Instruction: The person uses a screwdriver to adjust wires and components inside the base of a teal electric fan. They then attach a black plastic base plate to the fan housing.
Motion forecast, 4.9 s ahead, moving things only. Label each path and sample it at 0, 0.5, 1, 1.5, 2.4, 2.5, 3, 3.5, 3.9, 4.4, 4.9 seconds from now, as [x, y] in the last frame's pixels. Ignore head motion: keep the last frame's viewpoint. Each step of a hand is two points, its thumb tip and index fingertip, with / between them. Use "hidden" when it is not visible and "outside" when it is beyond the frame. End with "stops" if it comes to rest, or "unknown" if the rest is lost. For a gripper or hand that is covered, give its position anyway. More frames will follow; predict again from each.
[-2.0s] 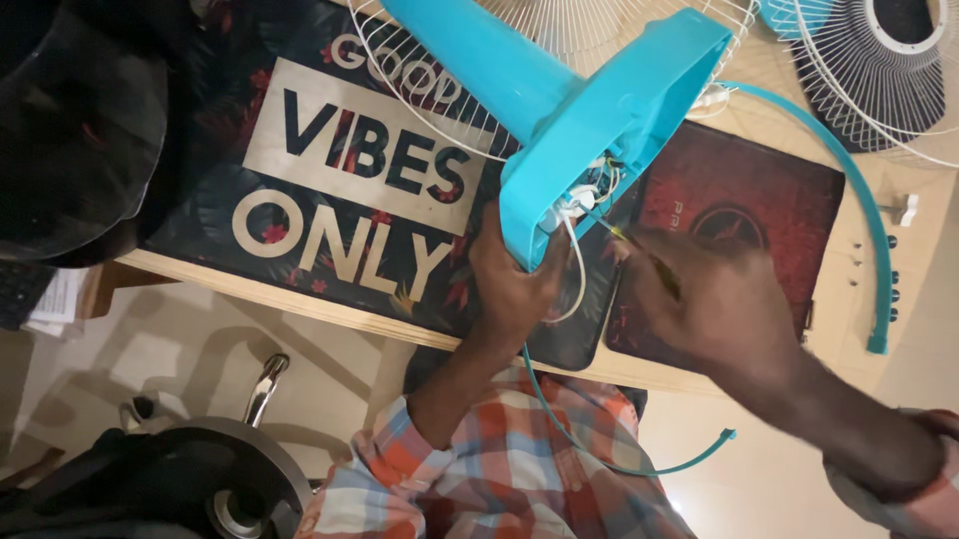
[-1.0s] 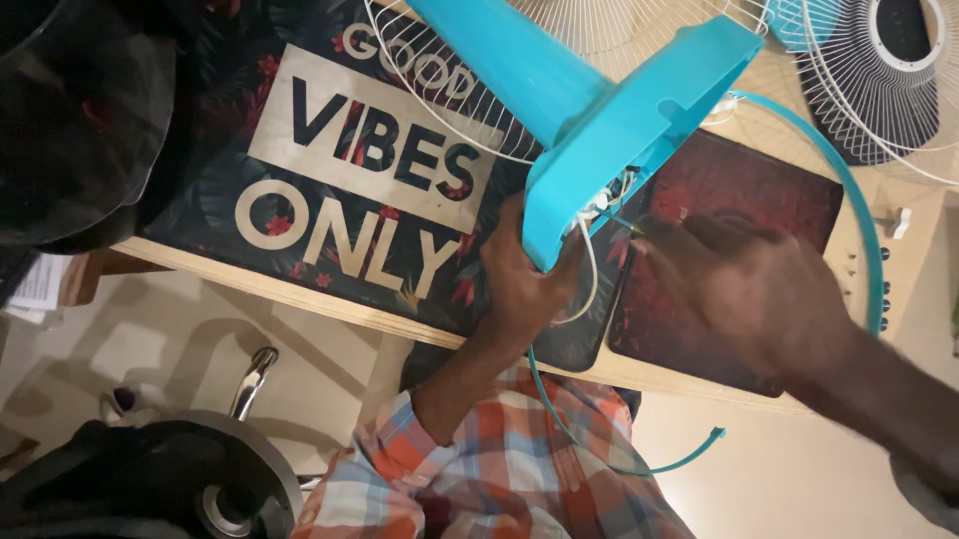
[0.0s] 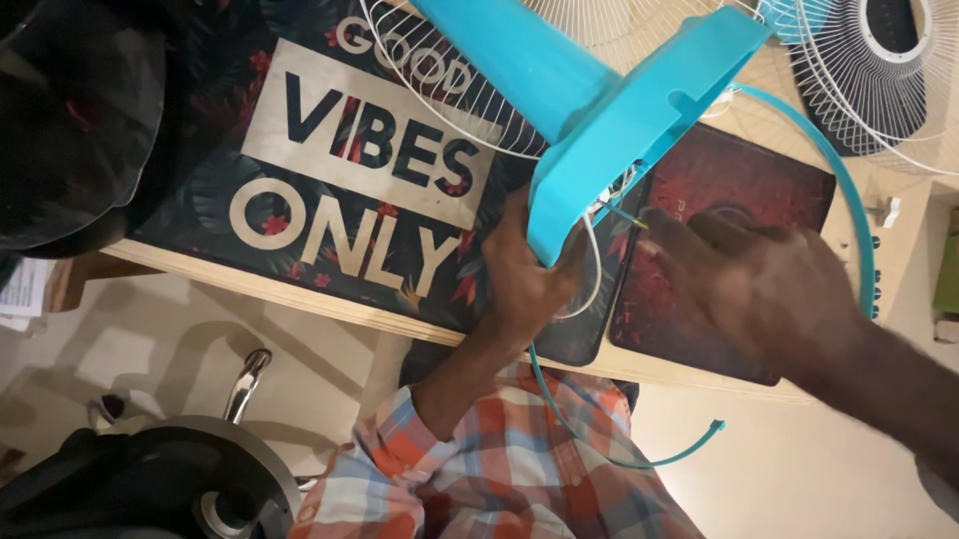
teal fan base with stand: [622, 123] [627, 123] [622, 121] [623, 125] [619, 120] [616, 124] [614, 125] [610, 131] [600, 137] [589, 136] [592, 135]
yellow-handled screwdriver: [647, 229] [666, 237] [652, 234] [650, 223] [669, 247] [662, 248] [663, 247] [697, 217] [635, 227] [667, 215] [640, 257]
left hand: [583, 221]/[551, 179] [586, 219]/[554, 179] [582, 219]/[552, 179] [585, 224]/[553, 182] [581, 218]/[551, 180] [585, 222]/[555, 188] [583, 221]/[558, 193] [581, 226]/[553, 186] [573, 241]/[548, 194] [575, 236]/[546, 192] [576, 225]/[560, 194]
right hand: [665, 260]/[653, 215] [658, 264]/[655, 244] [655, 256]/[635, 238] [666, 258]/[659, 218] [662, 265]/[666, 234] [649, 257]/[653, 227] [643, 248]/[645, 220] [689, 234]/[680, 217] [599, 237]/[615, 189] [648, 226]/[652, 196] [635, 264]/[634, 237]

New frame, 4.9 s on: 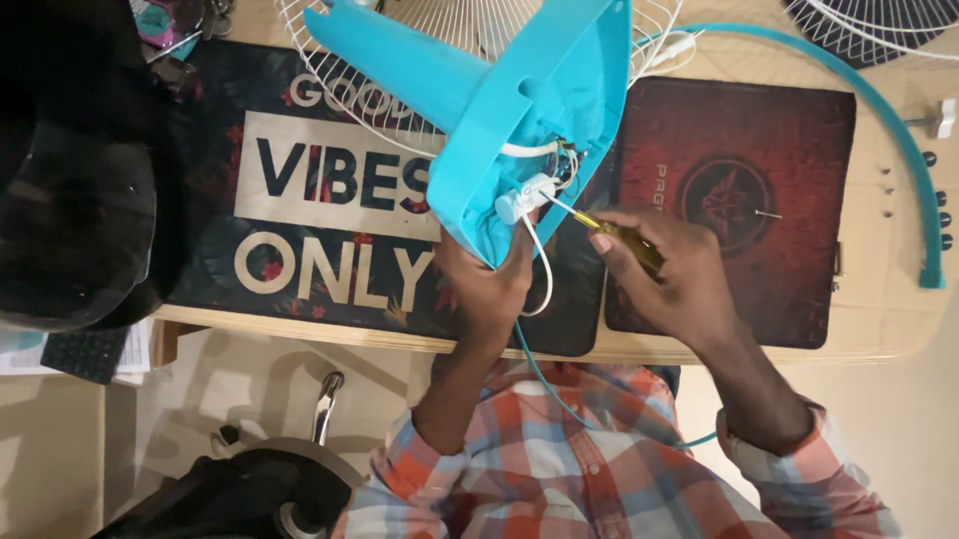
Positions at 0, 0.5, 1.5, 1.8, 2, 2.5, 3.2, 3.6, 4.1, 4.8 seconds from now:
teal fan base with stand: [521, 123] [527, 119] [530, 119] [539, 114] [543, 112] [542, 111] [544, 112] [550, 113] [546, 114] [539, 118]
yellow-handled screwdriver: [607, 232] [605, 232] [589, 221] stops
right hand: [600, 240]/[599, 212] [598, 234]/[592, 213] [589, 240]/[595, 207] [593, 241]/[607, 218] [599, 219]/[593, 243] [600, 247]/[589, 207] [604, 225]/[596, 228] [606, 242]/[586, 204] [607, 228]/[599, 226] [603, 226]/[585, 228]

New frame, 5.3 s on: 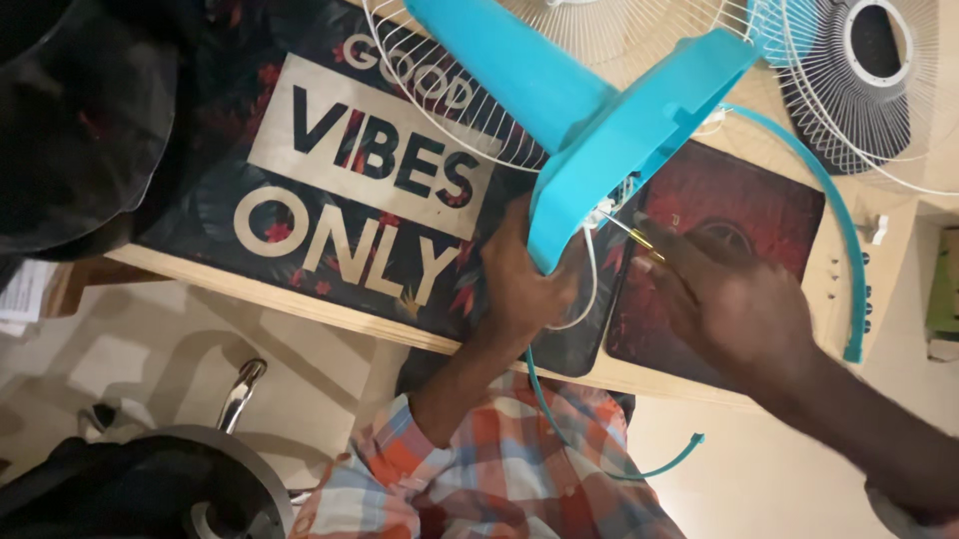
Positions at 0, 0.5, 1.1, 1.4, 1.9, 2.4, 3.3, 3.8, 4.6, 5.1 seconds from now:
yellow-handled screwdriver: [647, 246] [638, 231] [644, 238] [650, 249] [637, 241] [627, 233] [623, 231] [622, 233] [637, 243] [629, 229]
left hand: [578, 231]/[548, 188] [580, 232]/[557, 207] [578, 234]/[555, 198] [580, 234]/[558, 207] [582, 232]/[556, 199] [582, 228]/[556, 197] [581, 228]/[555, 196] [572, 229]/[551, 202] [579, 227]/[552, 191] [577, 226]/[555, 200]
right hand: [647, 279]/[647, 228] [647, 268]/[648, 220] [636, 257]/[637, 265] [641, 270]/[640, 228] [639, 265]/[648, 231] [638, 259]/[644, 238] [639, 257]/[648, 231] [630, 256]/[652, 250] [637, 270]/[640, 243] [628, 249]/[662, 232]

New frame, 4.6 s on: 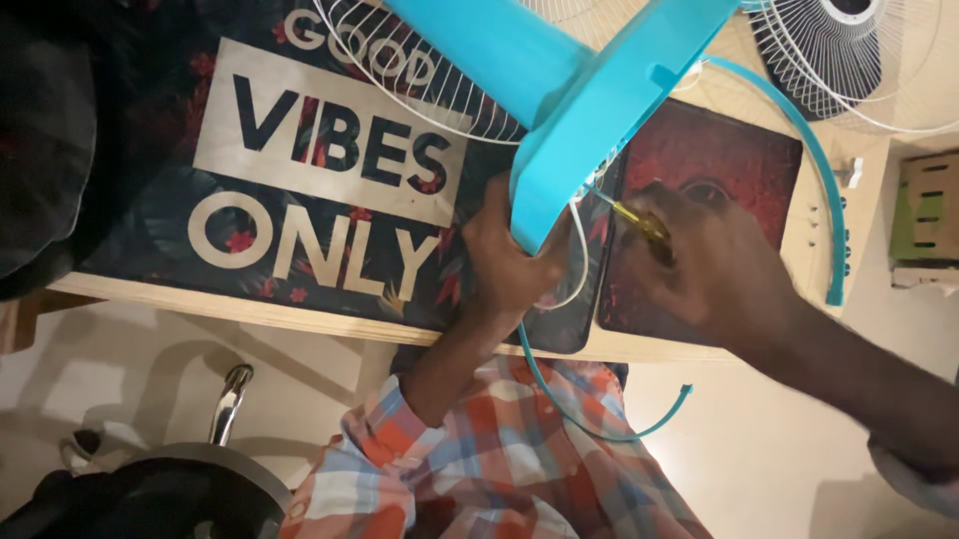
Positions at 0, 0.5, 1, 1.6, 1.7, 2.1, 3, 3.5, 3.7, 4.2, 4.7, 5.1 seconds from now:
teal fan base with stand: [604, 99] [601, 98] [597, 98] [598, 108] [597, 107] [595, 109] [590, 97] [592, 110] [559, 109] [551, 113] [564, 105] [554, 111]
yellow-handled screwdriver: [632, 219] [621, 204] [622, 202] [629, 218] [622, 209] [615, 207] [693, 243] [775, 227] stops
white power cord: [584, 268] [584, 268] [584, 268] [584, 268] [584, 268] [584, 268] [584, 268] [584, 268] [584, 268] [584, 268] [584, 268] [598, 283]
left hand: [567, 204]/[536, 168] [564, 203]/[540, 177] [565, 200]/[537, 184] [566, 209]/[539, 186] [565, 207]/[538, 185] [566, 209]/[537, 187] [567, 216]/[528, 169] [563, 223]/[550, 194] [528, 218]/[523, 203] [531, 226]/[514, 199] [517, 279]/[451, 213] [512, 272]/[487, 216]
right hand: [631, 245]/[631, 216] [620, 223]/[654, 203] [626, 230]/[641, 218] [633, 237]/[645, 220] [628, 241]/[641, 212] [621, 235]/[648, 224] [691, 253]/[694, 233] [618, 231]/[641, 185] [587, 206]/[601, 175] [628, 236]/[669, 188] [590, 330]/[596, 284] [574, 325]/[559, 310]

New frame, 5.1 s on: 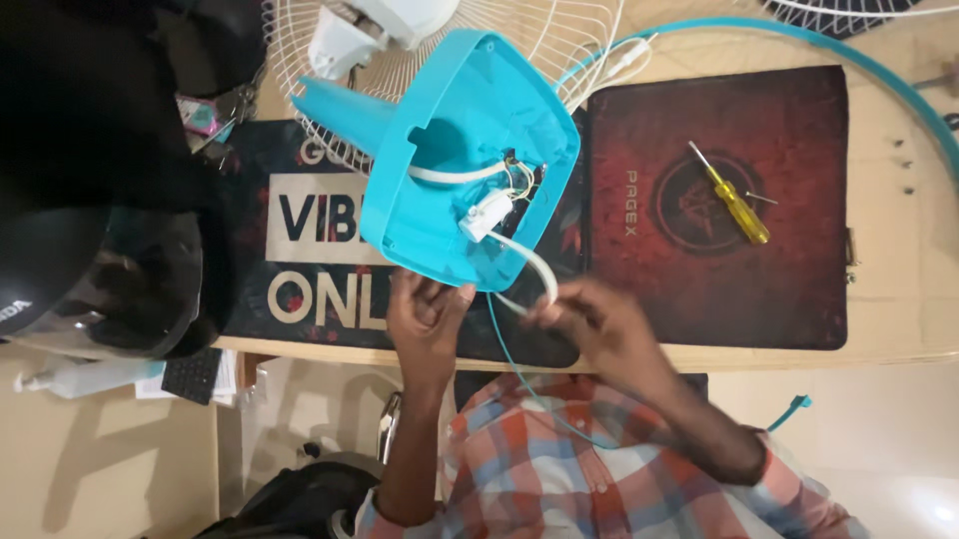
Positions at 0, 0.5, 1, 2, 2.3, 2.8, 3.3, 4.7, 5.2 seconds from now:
teal fan base with stand: [465, 156] [453, 153] [441, 158] [405, 156] [403, 168] [346, 222] [353, 231] [311, 202] [342, 212]
white power cord: [550, 284] [508, 300] [550, 266] [525, 264] [548, 204] [502, 289] [488, 313] [453, 282] [453, 282]
left hand: [466, 289]/[435, 250] [435, 289]/[404, 246] [459, 278]/[429, 247] [408, 277]/[384, 250] [386, 281]/[367, 254] [304, 282]/[300, 259] [304, 276]/[301, 260] [253, 245]/[256, 221] [286, 252]/[282, 237]
right hand: [538, 327]/[526, 315] [590, 308]/[581, 285] [549, 295]/[540, 286] [542, 276]/[534, 261] [562, 209]/[552, 202] [526, 295]/[517, 279] [500, 322]/[493, 307] [601, 110]/[610, 82] [610, 53]/[616, 45]

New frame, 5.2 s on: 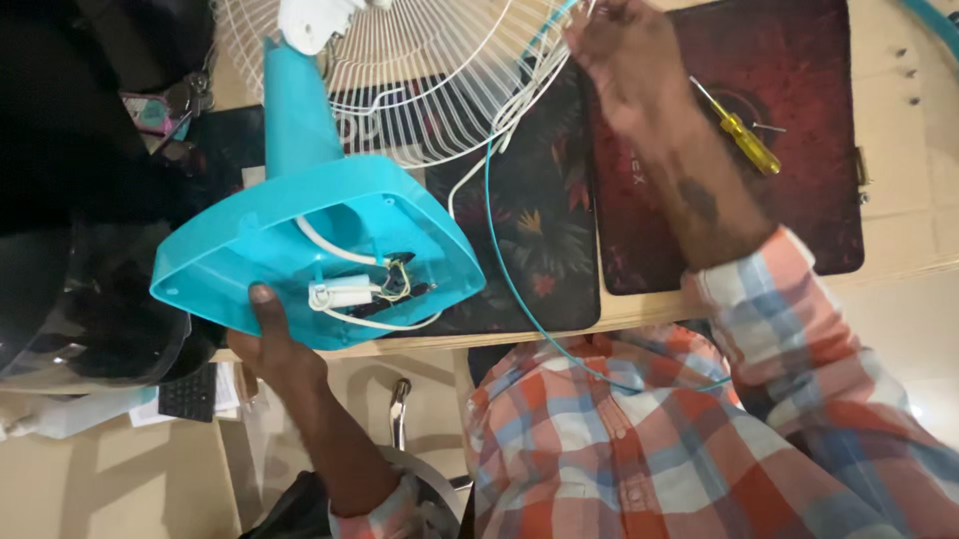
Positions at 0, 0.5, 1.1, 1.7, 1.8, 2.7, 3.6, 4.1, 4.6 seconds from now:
teal fan base with stand: [316, 232] [315, 255] [292, 204] [357, 217] [358, 223] [415, 246] [375, 276] [401, 264] [403, 234]
white power cord: [435, 317] [435, 317] [474, 305] [431, 140] [447, 154] [418, 177] [381, 207] [391, 184] [410, 168]
left hand: [260, 288]/[256, 267] [256, 312]/[244, 274] [199, 276]/[226, 236] [255, 281]/[287, 257] [255, 283]/[281, 260] [314, 306]/[323, 299] [375, 320]/[233, 259] [379, 225]/[353, 188] [388, 211]/[392, 162]
right hand: [592, 13]/[598, 4] [523, 43]/[511, 26] [510, 286]/[499, 272] [486, 98]/[503, 96] [494, 115]/[512, 110] [456, 158]/[448, 133] [584, 135]/[571, 114] [568, 284]/[564, 214] [547, 45]/[549, 40]

